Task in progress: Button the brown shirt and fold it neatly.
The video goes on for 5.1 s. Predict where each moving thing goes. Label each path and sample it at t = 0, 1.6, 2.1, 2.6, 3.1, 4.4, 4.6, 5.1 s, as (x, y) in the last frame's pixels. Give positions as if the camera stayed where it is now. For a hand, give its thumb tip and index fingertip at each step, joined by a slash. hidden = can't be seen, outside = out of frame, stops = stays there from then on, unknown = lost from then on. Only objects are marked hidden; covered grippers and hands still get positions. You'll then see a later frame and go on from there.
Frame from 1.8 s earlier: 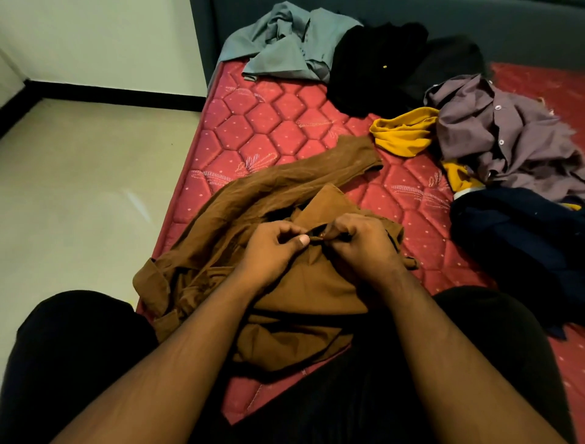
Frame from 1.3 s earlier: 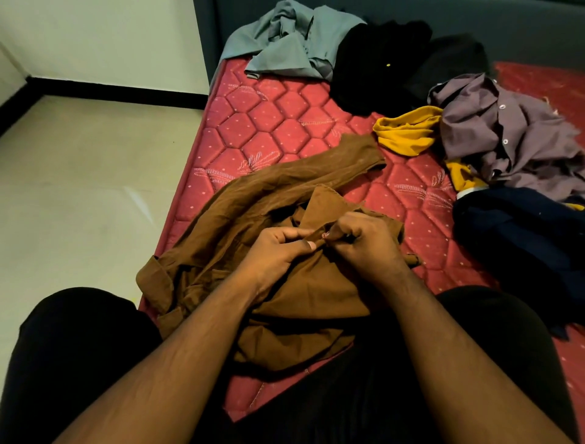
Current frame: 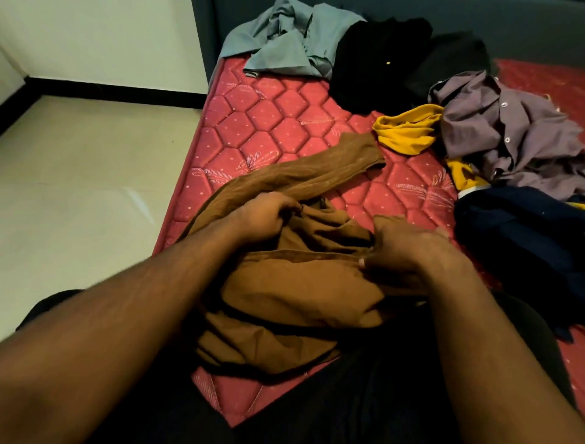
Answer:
brown button-up shirt: (288, 265) outside outside outside (385, 27) (313, 178) (313, 177) (309, 191)

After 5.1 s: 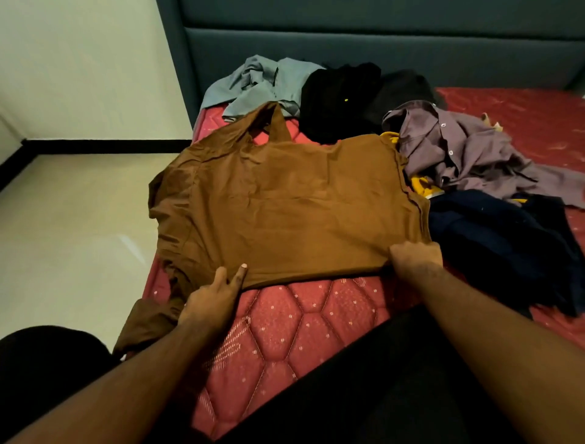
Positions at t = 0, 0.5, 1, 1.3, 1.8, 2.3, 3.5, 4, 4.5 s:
brown button-up shirt: (283, 211) (280, 211) (277, 210) (280, 213) (282, 211) (285, 211) (296, 205) (289, 207) (283, 212)
left hand: (232, 298)/(244, 260) (287, 291)/(289, 259) (280, 295)/(289, 274) (277, 309)/(288, 288) (310, 279)/(316, 269) (326, 282)/(338, 261) (376, 242)/(370, 221) (370, 242)/(361, 216) (297, 229)/(293, 207)
right hand: (400, 255)/(393, 252) (414, 261)/(421, 256) (421, 276)/(430, 273) (430, 278)/(435, 279) (432, 271)/(445, 275) (445, 303)/(454, 296) (389, 249)/(388, 226) (357, 223)/(357, 209) (323, 227)/(329, 210)

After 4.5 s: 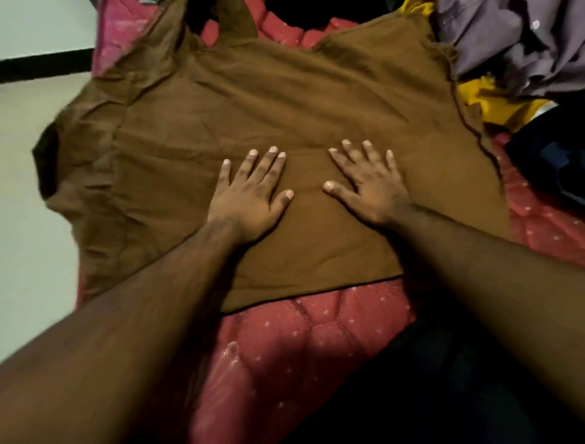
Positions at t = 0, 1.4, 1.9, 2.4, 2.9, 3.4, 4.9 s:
brown button-up shirt: (265, 165) (271, 188) (275, 185) (258, 212) (265, 181) (246, 201) (247, 200)
left hand: (289, 191)/(279, 153) (242, 323)/(214, 257) (232, 302)/(217, 236) (178, 308)/(174, 292) (202, 188)/(199, 177) (96, 287)/(99, 272) (42, 266)/(57, 279)
right hand: (328, 183)/(334, 150) (379, 275)/(376, 226) (417, 256)/(408, 241) (455, 266)/(464, 277) (402, 181)/(398, 166) (147, 389)/(171, 358) (240, 288)/(232, 230)

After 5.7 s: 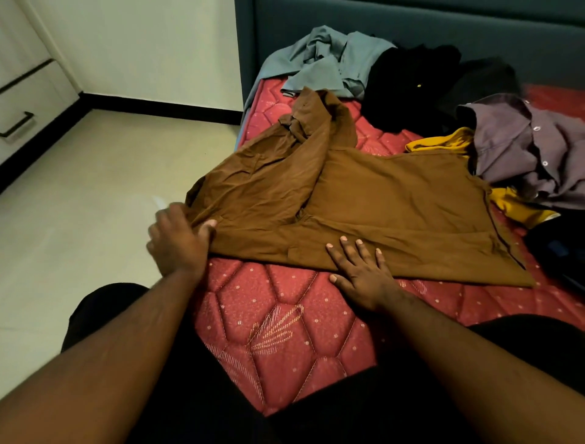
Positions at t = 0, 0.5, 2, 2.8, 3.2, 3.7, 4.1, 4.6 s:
brown button-up shirt: (338, 211) (331, 206) (343, 206) (340, 205) (337, 202) (315, 208) (314, 211) (319, 210)
left hand: (208, 221)/(187, 219) (375, 252)/(372, 237) (416, 252)/(403, 221) (317, 245)/(304, 211) (234, 239)/(229, 215) (248, 186)/(232, 174) (254, 187)/(250, 183) (252, 198)/(252, 193)
right hand: (329, 275)/(330, 242) (465, 243)/(466, 240) (461, 262)/(465, 228) (412, 245)/(405, 214) (327, 252)/(326, 225) (316, 175)/(311, 170) (332, 144)/(326, 144) (324, 140)/(293, 125)

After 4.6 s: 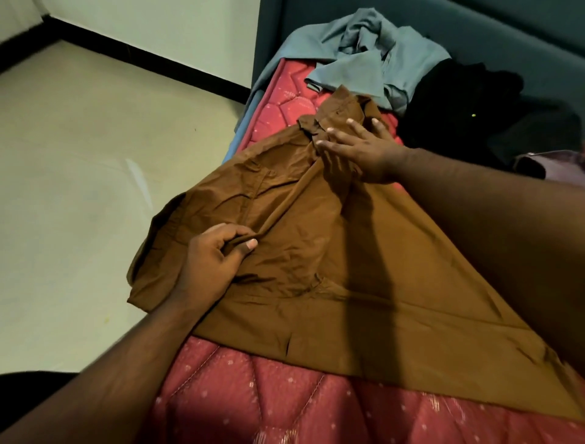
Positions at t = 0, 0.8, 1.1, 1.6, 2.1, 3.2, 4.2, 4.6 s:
brown button-up shirt: (338, 270) (348, 271) (352, 277) (355, 281) (358, 283) (359, 274) (347, 260) (350, 261)
left hand: (249, 241)/(251, 234) (242, 232)/(229, 251) (271, 269)/(269, 245) (241, 342)/(248, 304) (277, 366)/(284, 313) (295, 300)/(301, 256) (407, 276)/(396, 266) (411, 282)/(401, 258)
right hand: (358, 168)/(320, 139) (461, 195)/(458, 192) (546, 260)/(526, 247) (537, 378)/(519, 340) (502, 426)/(484, 360) (344, 244)/(351, 256) (478, 316)/(482, 314) (492, 308)/(502, 314)

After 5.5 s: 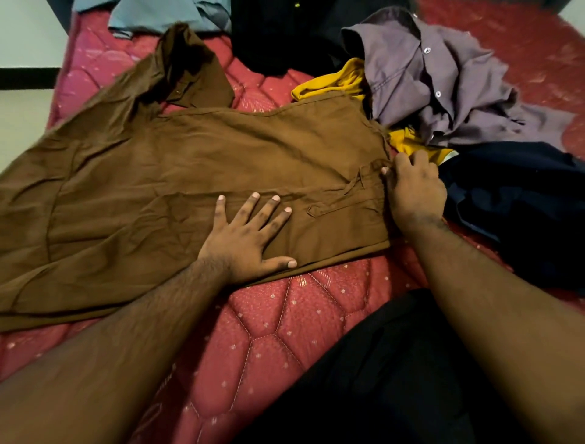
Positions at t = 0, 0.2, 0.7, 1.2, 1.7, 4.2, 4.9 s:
brown button-up shirt: (192, 197) (191, 197) (194, 197) (200, 198) (199, 199) (225, 260) (225, 247)
left hand: (297, 259)/(290, 204) (295, 258)/(289, 203) (307, 271)/(311, 212) (308, 274)/(309, 213) (129, 241)/(130, 196) (178, 312)/(172, 271) (251, 235)/(248, 199)
right hand: (386, 170)/(400, 166) (385, 177)/(399, 173) (399, 170)/(415, 172) (332, 194)/(337, 173) (314, 225)/(327, 188) (333, 283)/(325, 261) (269, 233)/(265, 195)

